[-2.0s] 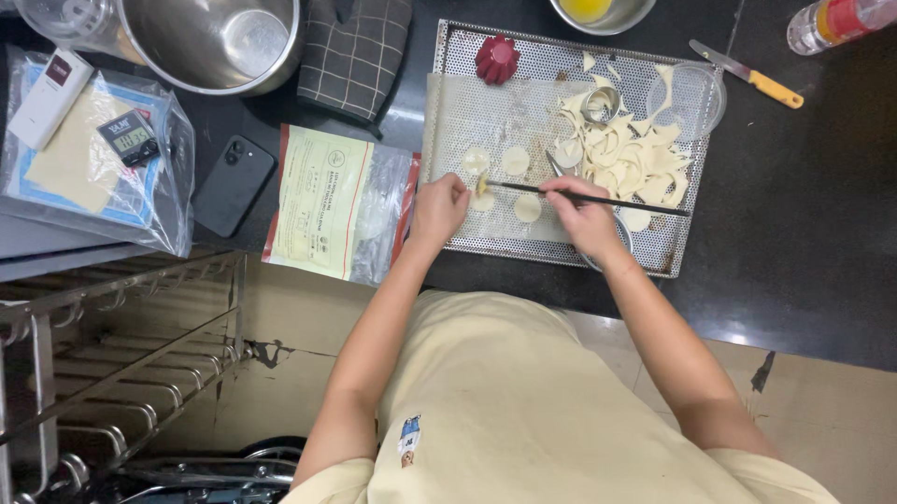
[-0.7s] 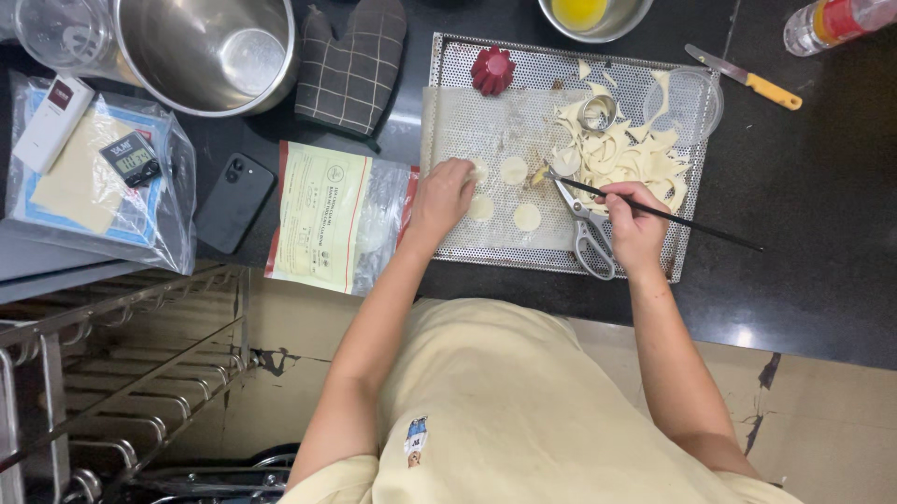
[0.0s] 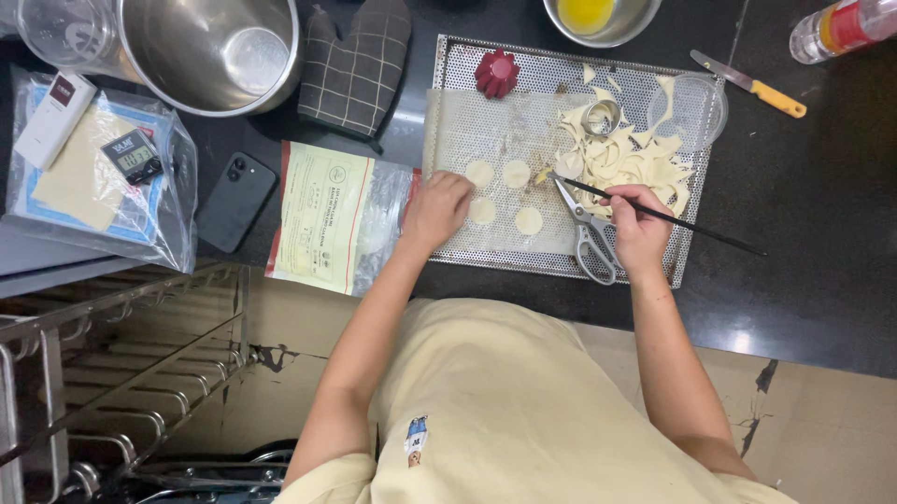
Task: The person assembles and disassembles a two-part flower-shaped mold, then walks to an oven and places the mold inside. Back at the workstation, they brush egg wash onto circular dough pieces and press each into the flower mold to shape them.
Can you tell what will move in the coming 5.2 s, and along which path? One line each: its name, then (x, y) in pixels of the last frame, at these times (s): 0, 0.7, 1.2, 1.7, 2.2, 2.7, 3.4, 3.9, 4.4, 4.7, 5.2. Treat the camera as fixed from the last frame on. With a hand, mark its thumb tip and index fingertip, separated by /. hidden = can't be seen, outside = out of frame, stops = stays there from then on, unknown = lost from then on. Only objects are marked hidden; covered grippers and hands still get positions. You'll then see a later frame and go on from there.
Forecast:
black-handled pastry brush: (649, 211) (566, 201) (540, 198) (654, 180) (696, 179) (607, 192) (659, 182) (646, 194) stops
round dough piece: (516, 174) (516, 174) (516, 174) (516, 174) (516, 174) (516, 174) (516, 174) (516, 174) (519, 176) (529, 178) (536, 151)
left hand: (466, 192)/(467, 186) (466, 167)/(461, 166) (465, 167)/(463, 164) (480, 164)/(478, 160) (515, 173)/(516, 166) (504, 170)/(498, 166) (488, 118)/(474, 65) (495, 107)/(493, 55) (500, 110)/(499, 64) (499, 109)/(501, 65) (492, 101)/(496, 93)
right hand: (614, 193)/(608, 186) (536, 192)/(531, 186) (521, 194)/(518, 188) (609, 164)/(600, 160) (658, 156)/(649, 151) (578, 189)/(571, 183) (663, 212)/(649, 191) (513, 185)/(528, 158) (509, 184)/(515, 168) (511, 178)/(519, 177) (528, 154)/(527, 144)

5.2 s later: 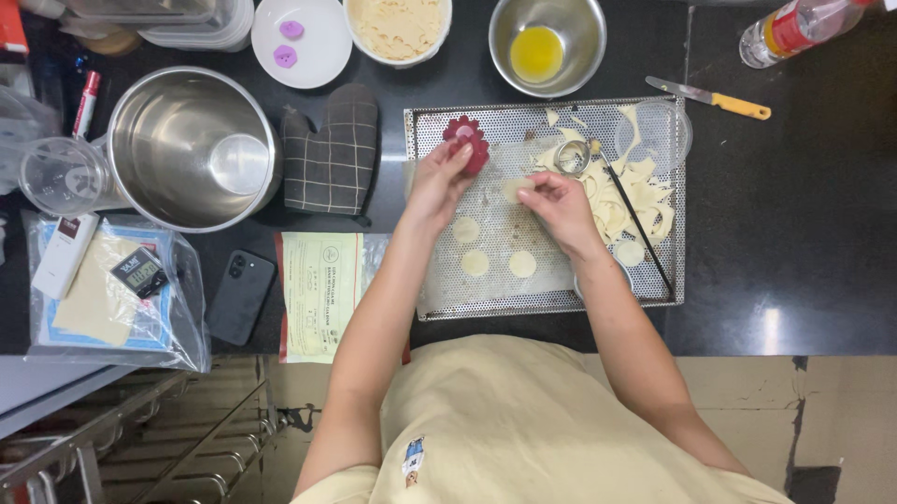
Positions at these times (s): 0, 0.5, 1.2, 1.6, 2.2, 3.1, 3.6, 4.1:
red flower-shaped mold: (465, 143) (507, 177) (509, 181) (505, 181) (510, 182) (459, 178) (423, 187) (453, 192)
red flower-shaped mold: hidden (464, 133) (464, 133) (464, 133) (464, 133) (464, 133) (468, 131) (514, 190)
round dough piece: (519, 189) (511, 185) (514, 191) (510, 189) (511, 189) (460, 180) (424, 189) (458, 192)
left hand: (470, 145)/(471, 135) (485, 176)/(501, 173) (487, 175)/(497, 181) (481, 175)/(496, 179) (480, 173)/(494, 177) (430, 172)/(451, 167) (422, 185)/(424, 181) (473, 190)/(464, 178)
right hand: (513, 190)/(510, 180) (512, 189)/(518, 166) (514, 188)/(521, 163) (515, 185)/(519, 165) (505, 185)/(515, 153) (495, 143)/(503, 114) (459, 157)/(473, 105) (512, 212)/(519, 170)

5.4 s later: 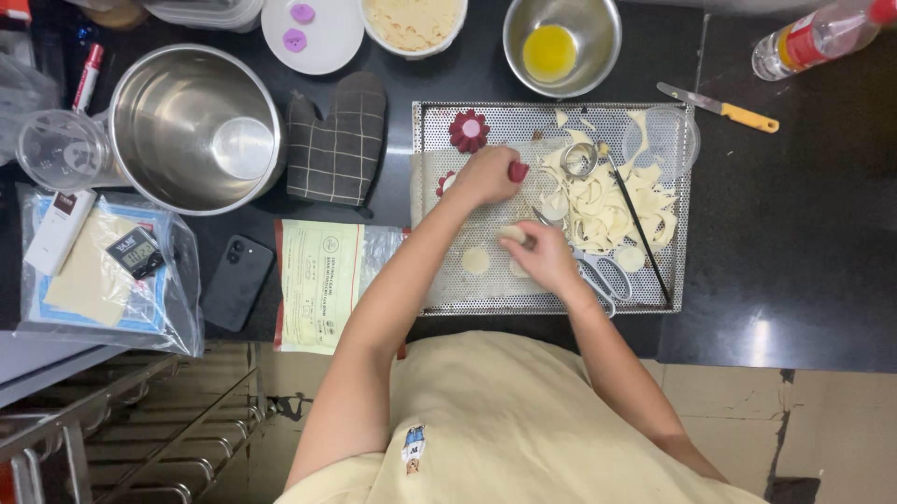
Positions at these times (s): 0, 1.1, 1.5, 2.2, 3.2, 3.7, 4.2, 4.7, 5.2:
red flower-shaped mold: (516, 171) (536, 191) (535, 188) (526, 187) (526, 189) (461, 190) (438, 198) (445, 190) (454, 192)
red flower-shaped mold: (468, 132) (468, 132) (468, 132) (468, 132) (468, 132) (468, 132) (475, 127) (510, 128) (530, 162)
round dough piece: (513, 234) (543, 201) (535, 198) (523, 195) (529, 196) (463, 194) (440, 197) (447, 191) (453, 201)
left hand: (520, 185)/(516, 167) (528, 189)/(545, 184) (525, 186)/(533, 180) (529, 194)/(531, 173) (501, 179)/(521, 180) (442, 192)/(459, 185) (419, 199)/(434, 192) (419, 192)/(440, 180) (457, 201)/(455, 185)
right hand: (502, 240)/(504, 230) (543, 199)/(558, 177) (553, 191)/(559, 166) (552, 196)/(546, 172) (532, 192)/(532, 161) (489, 154)/(500, 122) (475, 146)/(485, 107) (519, 120)/(515, 102) (562, 156)/(537, 143)

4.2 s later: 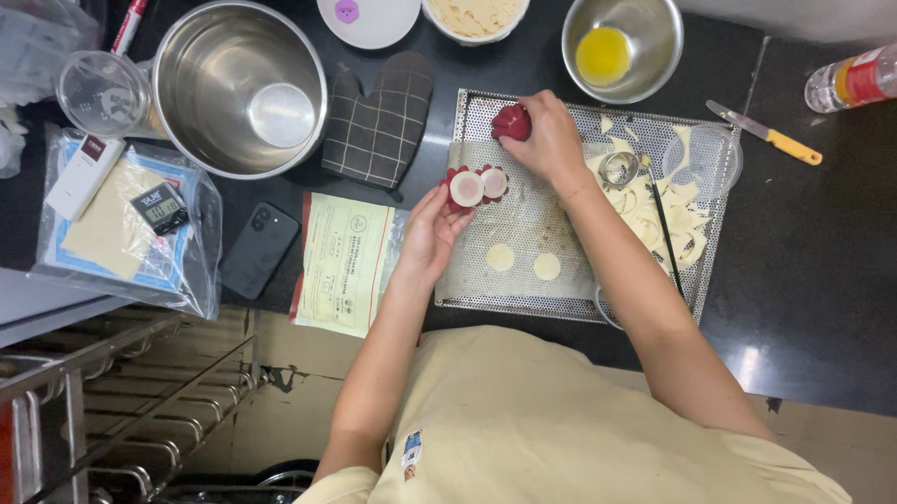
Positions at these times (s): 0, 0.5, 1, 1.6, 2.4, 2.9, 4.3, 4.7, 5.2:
red flower-shaped mold: (462, 189) (472, 181) (482, 185) (489, 194) (499, 200) (497, 198) (499, 201) stops
red flower-shaped mold: (512, 122) (550, 127) (567, 165) (525, 202) (515, 204) (565, 220) (586, 209) (591, 202) (545, 228)
round dough piece: (465, 189) (475, 183) (480, 193) (494, 194) (495, 201) (495, 205) (502, 207) (505, 211) (510, 213)
left hand: (441, 188)/(457, 183) (444, 181)/(466, 171) (482, 195)/(481, 178) (459, 187)/(481, 183) (490, 198)/(503, 195) (501, 205)/(497, 186) (497, 205)/(499, 196) (508, 209)/(506, 199) (497, 207)/(504, 201)
right hand: (504, 141)/(519, 102) (554, 121)/(551, 101) (593, 162)/(568, 146) (524, 223)/(544, 180) (507, 226)/(530, 176) (546, 240)/(564, 179) (587, 223)/(594, 169) (592, 212)/(600, 166) (526, 245)/(552, 191)

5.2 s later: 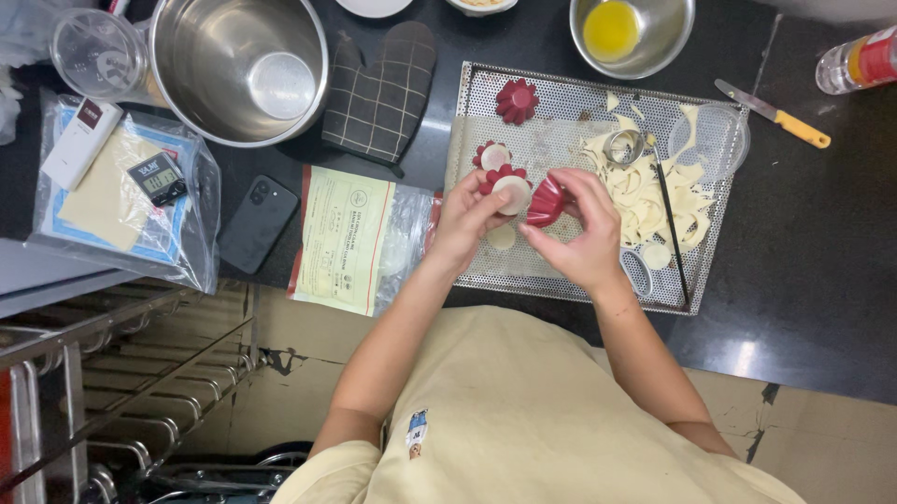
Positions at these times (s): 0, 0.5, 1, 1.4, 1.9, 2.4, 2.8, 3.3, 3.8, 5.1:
red flower-shaped mold: (547, 202) (516, 198) (532, 237) (545, 275) (525, 207) (548, 154) (557, 152) stops
red flower-shaped mold: (516, 101) (516, 101) (516, 101) (516, 101) (516, 101) (516, 101) (516, 102) (512, 148) (496, 163) (540, 251)
left hand: (499, 188)/(506, 183) (490, 187)/(508, 181) (531, 262)/(524, 236) (540, 306)/(529, 271) (536, 225)/(525, 202) (470, 193)/(461, 170) (467, 198)/(461, 180) (465, 199)/(461, 185) (468, 201)/(464, 187) (533, 285)/(521, 250)
right hand: (527, 226)/(554, 172) (510, 222)/(531, 172) (534, 265)/(544, 236) (552, 295)/(562, 273) (525, 238)/(526, 186) (534, 177)/(542, 134) (506, 128)/(525, 80) (506, 176)/(521, 127) (497, 195)/(509, 145) (541, 276)/(553, 255)

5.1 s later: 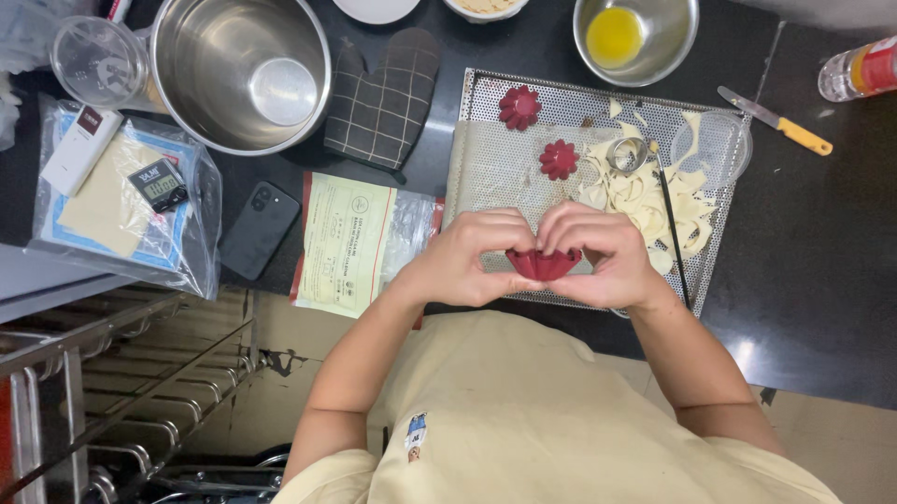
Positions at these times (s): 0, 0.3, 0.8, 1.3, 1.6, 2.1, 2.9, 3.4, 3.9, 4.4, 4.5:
red flower-shaped mold: (544, 262) (544, 273) (498, 172) (498, 182) (498, 182) (498, 182) (498, 182) (499, 186) (509, 185) stops
round dough piece: (503, 242) (503, 242) (503, 242) (503, 242) (503, 242) (504, 190) (501, 185) (503, 193) (514, 195) stops
left hand: (535, 292)/(523, 257) (535, 299)/(524, 266) (506, 183)/(494, 158) (488, 221)/(484, 217) (493, 234)/(491, 227) (501, 187)/(489, 172) (490, 188)/(482, 175) (488, 197)/(474, 175) (517, 195)/(508, 164) (510, 191)/(515, 160) (508, 188)/(516, 160)
right hand: (543, 282)/(555, 261) (543, 290)/(559, 270) (567, 129)/(568, 113) (616, 227)/(616, 220) (527, 245)/(528, 236) (500, 185)/(503, 177) (495, 185)/(506, 170) (492, 209)/(508, 171) (508, 218)/(520, 165) (528, 192)/(525, 160) (526, 196)/(526, 160)

